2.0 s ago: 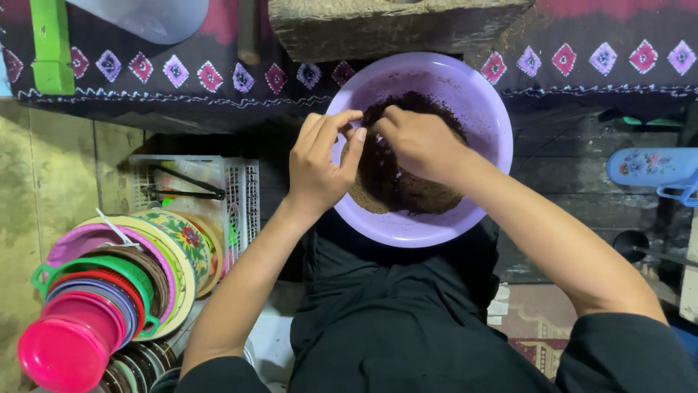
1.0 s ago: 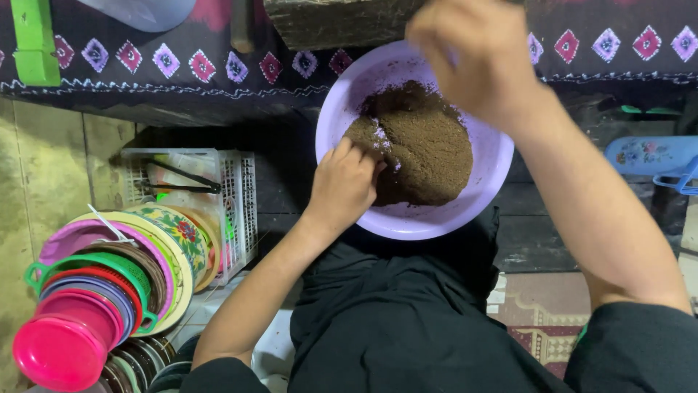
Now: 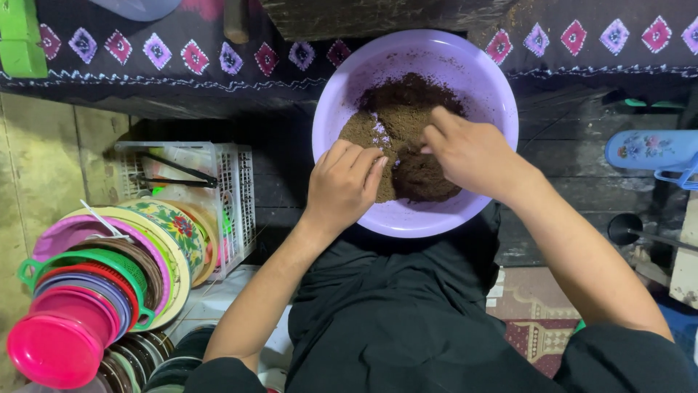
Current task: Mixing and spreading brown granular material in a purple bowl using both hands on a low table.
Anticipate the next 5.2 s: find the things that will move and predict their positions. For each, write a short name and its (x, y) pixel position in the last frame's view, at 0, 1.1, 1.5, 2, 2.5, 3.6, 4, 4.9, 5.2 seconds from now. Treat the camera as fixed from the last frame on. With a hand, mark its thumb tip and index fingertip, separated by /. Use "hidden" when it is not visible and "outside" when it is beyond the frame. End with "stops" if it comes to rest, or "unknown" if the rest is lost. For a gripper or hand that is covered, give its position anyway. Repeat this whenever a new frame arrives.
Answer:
left hand: (382, 158)/(380, 155) (374, 156)/(372, 159) (380, 159)/(371, 166) (366, 158)/(362, 167) (366, 157)/(364, 157) (376, 156)/(374, 152) (377, 157)/(373, 152) (405, 151)/(406, 154) (406, 151)/(406, 155)
right hand: (432, 143)/(440, 144) (464, 10)/(441, 21) (409, 152)/(414, 125) (387, 151)/(382, 128) (415, 132)/(423, 132) (419, 158)/(423, 157) (430, 146)/(431, 149) (459, 144)/(462, 148) (458, 145)/(460, 148)

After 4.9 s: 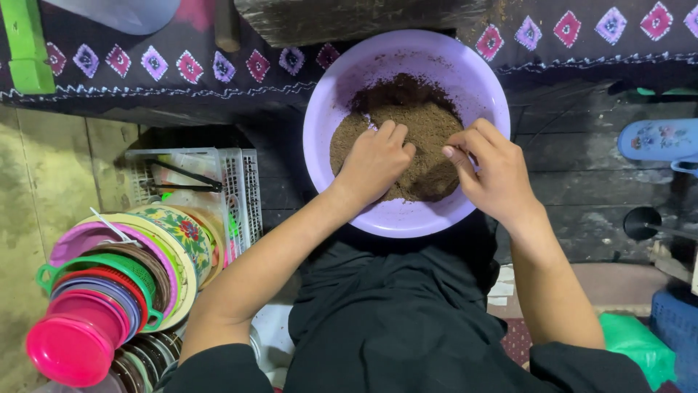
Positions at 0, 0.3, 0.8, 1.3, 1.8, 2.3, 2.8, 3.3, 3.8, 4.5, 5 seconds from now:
left hand: (397, 151)/(399, 154) (399, 151)/(399, 156) (401, 155)/(399, 160) (395, 146)/(395, 143) outside (363, 122)/(369, 103) (351, 147)/(349, 163) (355, 153)/(351, 152) (388, 205)/(382, 124) (365, 174)/(373, 159) (397, 194)/(399, 146)
right hand: (447, 144)/(450, 148) (446, 145)/(448, 148) (447, 147)/(448, 150) (448, 134)/(449, 137) (435, 115)/(435, 121) outside (397, 162)/(386, 114) (410, 160)/(407, 158) (414, 182)/(418, 126) (428, 166)/(418, 155) (431, 187)/(422, 147)

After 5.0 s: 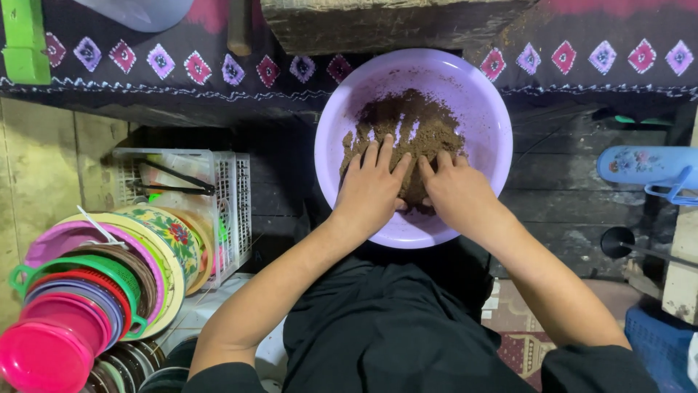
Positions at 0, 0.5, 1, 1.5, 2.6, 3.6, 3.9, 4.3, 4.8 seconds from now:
left hand: (402, 204)/(406, 158) (406, 206)/(409, 153) (399, 189)/(404, 183) (369, 154)/(367, 147) (360, 149)/(374, 129) (371, 199)/(374, 169) (360, 197)/(366, 177) (361, 195)/(363, 171) (361, 156)/(377, 129)
right hand: (433, 199)/(426, 159) (441, 174)/(436, 163) (445, 152)/(436, 130) (423, 182)/(418, 172) (389, 196)/(382, 174) (433, 196)/(418, 179) (432, 191)/(419, 175) (428, 185)/(419, 169) (402, 187)/(399, 136)

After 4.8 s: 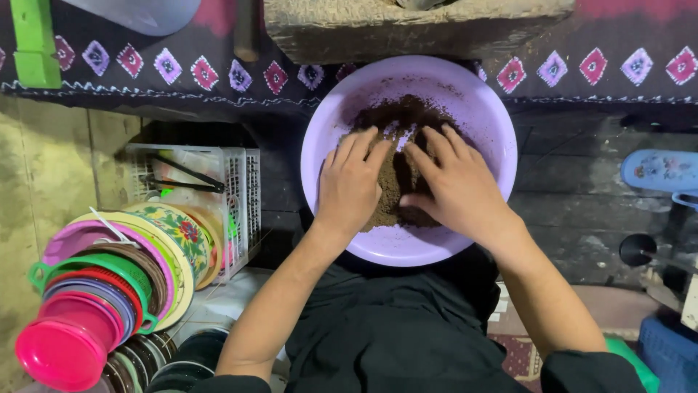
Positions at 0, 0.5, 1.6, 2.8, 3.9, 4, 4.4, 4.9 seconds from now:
left hand: (367, 170)/(385, 143) (387, 191)/(386, 148) (382, 207)/(373, 176) (368, 171)/(362, 169) (368, 172)/(371, 169) (378, 173)/(369, 173) (371, 169)/(366, 172) (374, 172)/(364, 181)
right hand: (409, 202)/(408, 149) (420, 191)/(417, 182) (437, 195)/(430, 188) (420, 199)/(414, 190) (431, 181)/(424, 174) (424, 180)/(416, 175) (434, 183)/(421, 173) (430, 186)/(422, 177)

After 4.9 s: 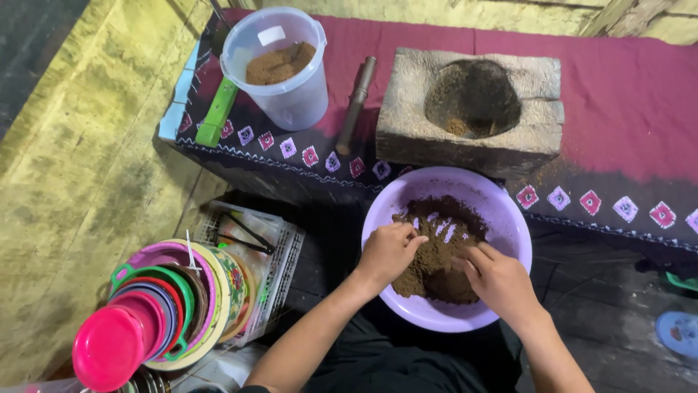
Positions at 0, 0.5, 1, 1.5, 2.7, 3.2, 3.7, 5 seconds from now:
purple plastic bowl: (446, 249) (446, 249) (446, 249) (446, 249) (446, 249) (445, 249) (476, 268) (462, 279)
left hand: (423, 239)/(413, 246) (420, 233)/(414, 240) (411, 231)/(415, 224) (412, 239)/(402, 240) (391, 228)/(407, 222) (378, 228)/(372, 207) (396, 247)/(387, 202) (388, 286)/(372, 226)
right hand: (465, 261)/(459, 253) (467, 255)/(471, 249) (493, 254)/(481, 241) (491, 256)/(479, 243) (498, 253)/(496, 241) (511, 264)/(533, 236) (556, 316)/(537, 281) (532, 350)/(533, 338)

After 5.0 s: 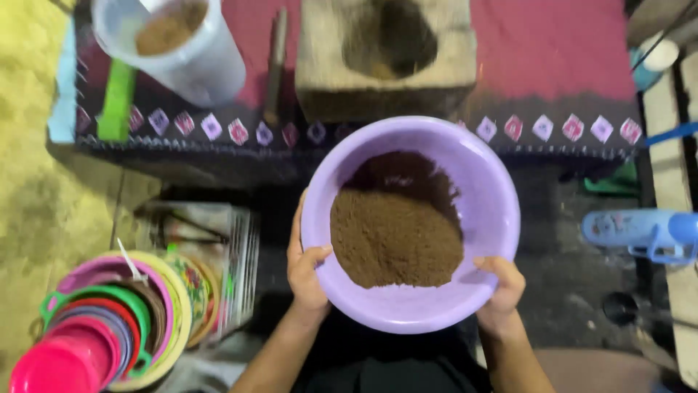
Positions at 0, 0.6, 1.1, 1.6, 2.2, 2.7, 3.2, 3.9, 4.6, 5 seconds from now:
purple plastic bowl: (410, 225) (434, 205) (408, 227) (397, 218) (402, 219) (408, 223) (400, 218) (389, 207) (395, 212) (390, 216)
left hand: (332, 246)/(307, 191) (308, 198)/(303, 149) (333, 249)/(314, 208) (338, 246)/(328, 228) (339, 248)/(332, 227) (331, 270)/(320, 244) (331, 253)/(321, 229) (332, 259)/(325, 256) (347, 260)/(327, 217) (343, 270)/(323, 234)
right hand: (479, 273)/(479, 263) (583, 197)/(532, 172) (515, 223)/(486, 198) (463, 233)/(456, 216) (471, 246)/(466, 230) (472, 246)/(468, 226) (469, 233)/(467, 209) (451, 195)/(457, 183) (391, 213)/(392, 210) (396, 186)/(394, 184)

